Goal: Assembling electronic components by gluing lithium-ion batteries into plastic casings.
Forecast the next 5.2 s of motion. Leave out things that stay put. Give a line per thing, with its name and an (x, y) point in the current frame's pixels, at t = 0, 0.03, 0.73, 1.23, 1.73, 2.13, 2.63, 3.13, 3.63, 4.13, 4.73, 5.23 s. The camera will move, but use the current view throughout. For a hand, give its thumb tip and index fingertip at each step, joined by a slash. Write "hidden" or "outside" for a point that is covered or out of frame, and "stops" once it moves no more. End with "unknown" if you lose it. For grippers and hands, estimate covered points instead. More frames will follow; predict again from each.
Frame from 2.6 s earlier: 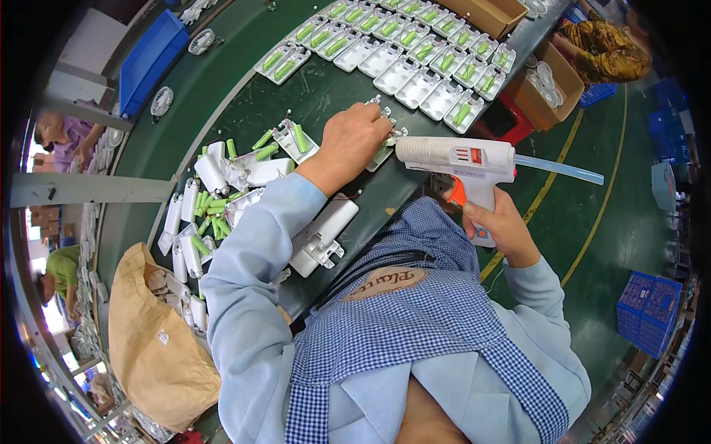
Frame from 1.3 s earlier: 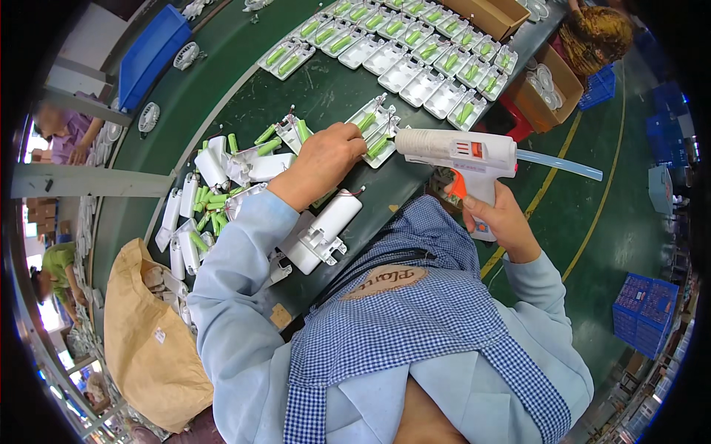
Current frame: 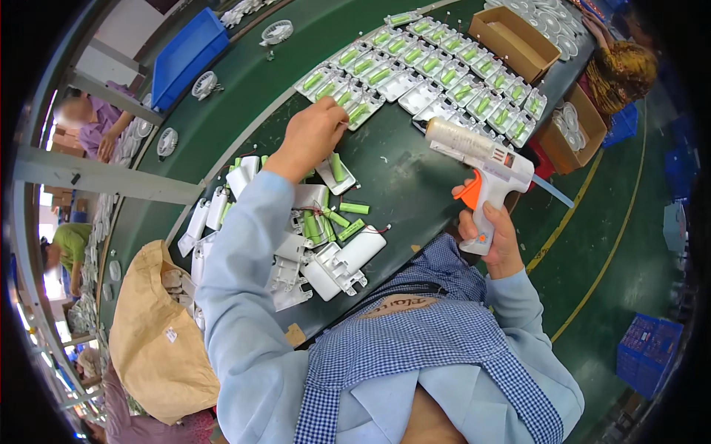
white hot glue gun: (489, 164) (492, 162) (482, 84) (456, 81) (464, 79) (465, 79) (466, 84) (471, 89) (471, 87) (465, 79) (468, 81) (477, 84)
green battery with wires: (338, 168) (338, 168) (339, 162) (385, 165) (392, 176) (398, 185) (383, 97) (402, 84) stops
left hand: (341, 128)/(343, 123) (344, 132)/(345, 127) (344, 172)/(337, 156) (383, 173)/(386, 159) (390, 188)/(391, 173) (387, 193)/(396, 184) (376, 82)/(373, 79) (395, 77)/(396, 74) (394, 70)/(396, 64) (332, 77)/(335, 74) (304, 119)/(303, 113) (300, 161)/(300, 155)
right hand: (490, 205)/(470, 180) (493, 203)/(473, 178) (479, 111)/(474, 113) (454, 112)/(453, 116) (461, 110)/(460, 115) (458, 107)/(455, 111) (459, 112)/(455, 117) (466, 118)/(457, 120) (465, 112)/(458, 116) (458, 104)/(453, 111) (462, 110)/(461, 116) (477, 110)/(469, 113)

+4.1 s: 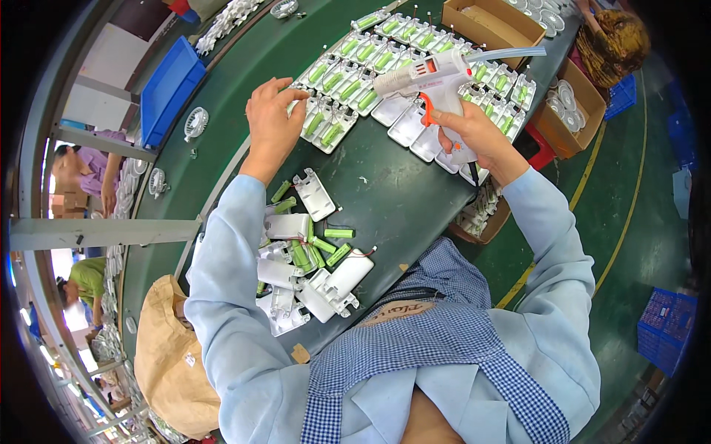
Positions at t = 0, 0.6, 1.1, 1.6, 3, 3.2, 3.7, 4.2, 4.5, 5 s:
white hot glue gun: (435, 81) (439, 83) (449, 85) (461, 103) (472, 108) (471, 106) (465, 97) (471, 102) (474, 103) (487, 119)
green battery with wires: (280, 191) (280, 191) (285, 186) (270, 172) (393, 107) stops
green battery with wires: (286, 204) (286, 204) (286, 204) (286, 204) (286, 204) (286, 204) (286, 204) (286, 204) (289, 199) (254, 159)
left hand: (300, 102)/(303, 98) (281, 148)/(280, 142) (285, 188)/(285, 181) (271, 172)/(271, 168) (392, 98)/(395, 94) (394, 97)/(397, 93) (333, 98)/(339, 92) (285, 181)/(285, 175) (292, 206)/(288, 196) (261, 161)/(259, 149)
right hand: (431, 111)/(429, 118) (436, 117)/(438, 121) (452, 115)/(445, 118) (462, 137)/(459, 140) (470, 143)/(461, 137) (468, 143)/(461, 139) (460, 128)/(455, 134) (470, 134)/(463, 140) (474, 134)/(464, 134) (488, 154)/(482, 154)

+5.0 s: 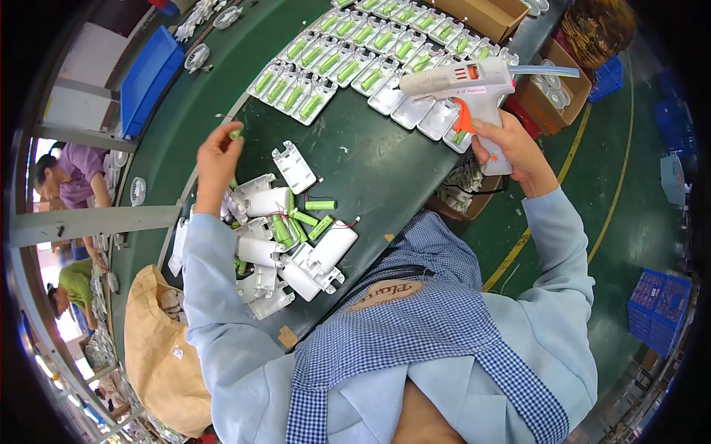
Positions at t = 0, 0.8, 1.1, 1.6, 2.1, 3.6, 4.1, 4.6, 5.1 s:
white hot glue gun: (471, 87) (469, 92) (472, 94) (475, 97) (473, 95) (475, 95) (473, 96) (489, 108) (489, 113)
green battery with wires: (235, 134) (251, 137) (297, 107) (387, 94) stops
green battery with wires: (321, 204) (321, 204) (321, 204) (321, 204) (321, 204) (321, 204) (334, 199) (360, 174) (384, 159)
white plastic casing: (268, 202) (268, 202) (268, 202) hidden hidden (281, 187) (269, 169) stops
left hand: (242, 137)/(240, 125) (259, 141)/(258, 138) (291, 95)/(289, 94) (389, 81)/(386, 77) (388, 80)/(387, 77) (274, 194)/(276, 170) (325, 204)/(333, 194) (357, 181)/(361, 171) (380, 146)/(373, 142)
right hand: (473, 120)/(467, 122) (469, 129)/(463, 128) (469, 131)/(462, 130) (472, 134)/(464, 131) (471, 131)/(462, 131) (476, 128)/(467, 127) (474, 132)/(464, 128) (491, 143)/(482, 139) (490, 149)/(483, 151)

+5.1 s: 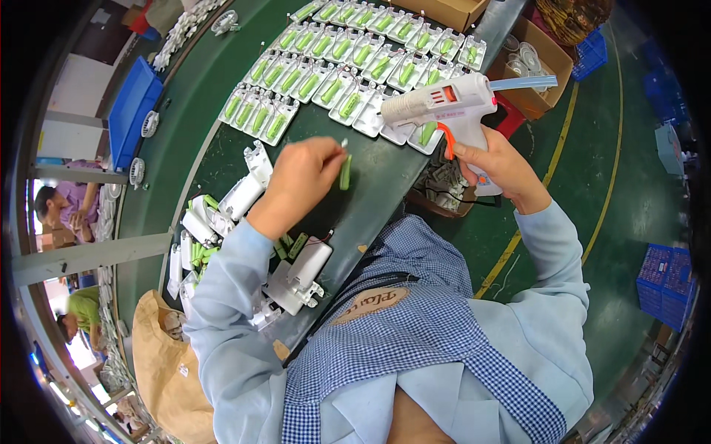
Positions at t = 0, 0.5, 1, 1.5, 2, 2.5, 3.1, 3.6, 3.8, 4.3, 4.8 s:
white hot glue gun: (451, 108) (457, 111) (456, 108) (457, 109) (472, 109) (479, 123) (480, 123) (485, 128) (486, 128) (479, 119) (485, 122)
green battery with wires: (345, 172) (375, 114) stops
green battery with wires: (298, 245) (298, 245) (298, 245) (298, 245) (301, 239) (304, 230) (383, 126) (401, 124) stops
left hand: (342, 159)/(336, 156) (375, 101)/(372, 97) (365, 101)/(368, 90) (305, 170)/(305, 160) (294, 242)/(296, 232) (303, 233)/(305, 222) (382, 108)/(383, 101) (403, 106)/(404, 104) (404, 106)/(405, 105) (373, 99)/(377, 94) (356, 105)/(362, 100)
right hand: (455, 147)/(450, 149) (457, 152)/(451, 146) (456, 148)/(450, 144) (456, 147)/(453, 147) (474, 149)/(459, 142) (482, 169)/(477, 163) (481, 168)/(474, 162) (484, 173)/(474, 160) (484, 173)/(474, 159) (475, 158)/(467, 154) (479, 162)/(475, 160)

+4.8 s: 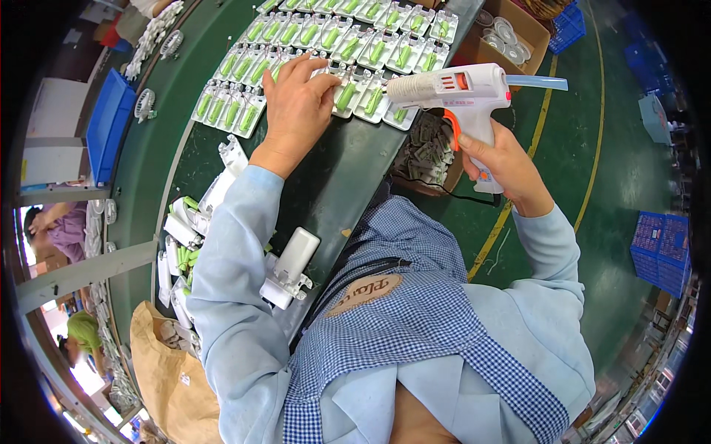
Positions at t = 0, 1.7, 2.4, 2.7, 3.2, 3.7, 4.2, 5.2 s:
white hot glue gun: (462, 94) (447, 108) (471, 99) (485, 97) (428, 94) (404, 115) (400, 131) (405, 133)
white plastic casing: (233, 153) (233, 153) (233, 153) (233, 153) (233, 153) (233, 153) (233, 153) (252, 149)
white plastic casing: (218, 191) (218, 191) (218, 191) (218, 191) (218, 191) (218, 191) (230, 177) (290, 148)
left hand: (328, 89)/(333, 84) (312, 232)/(290, 213) (310, 216)/(293, 204) (305, 210)/(293, 199) (294, 217)/(279, 204) (268, 244)/(264, 227) (253, 196)/(252, 193) (258, 149)/(271, 120)
right hand: (460, 136)/(455, 134) (455, 134)/(442, 135) (461, 123)/(448, 127) (469, 125)/(453, 116) (428, 130)/(419, 144) (400, 161)/(385, 137) (398, 182)/(383, 154) (401, 181)/(385, 153)

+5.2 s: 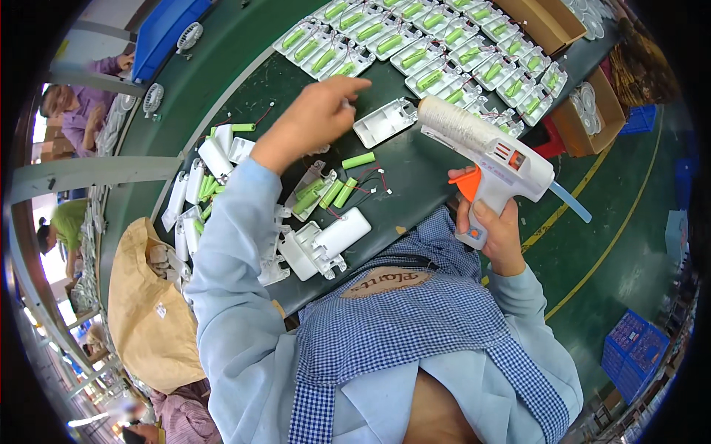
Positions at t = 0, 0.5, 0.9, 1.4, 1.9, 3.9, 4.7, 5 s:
white hot glue gun: (495, 161) (497, 160) (480, 160) (479, 161) (479, 164) (489, 146) (464, 146) (465, 140)
white plastic casing: (334, 106) (346, 106) (346, 108) (357, 99) (372, 100) stops
left hand: (342, 107)/(365, 85) (332, 108)/(335, 97) (329, 123)/(332, 122) (337, 95)/(338, 96) (371, 135)/(359, 126) (98, 347)/(146, 365) outside outside
right hand: (477, 204)/(466, 168) (479, 202)/(468, 167) (470, 203)/(460, 173) (467, 205)/(457, 179) (468, 207)/(458, 182) (476, 189)/(464, 162) (457, 192)/(443, 166) (458, 188)/(448, 163)

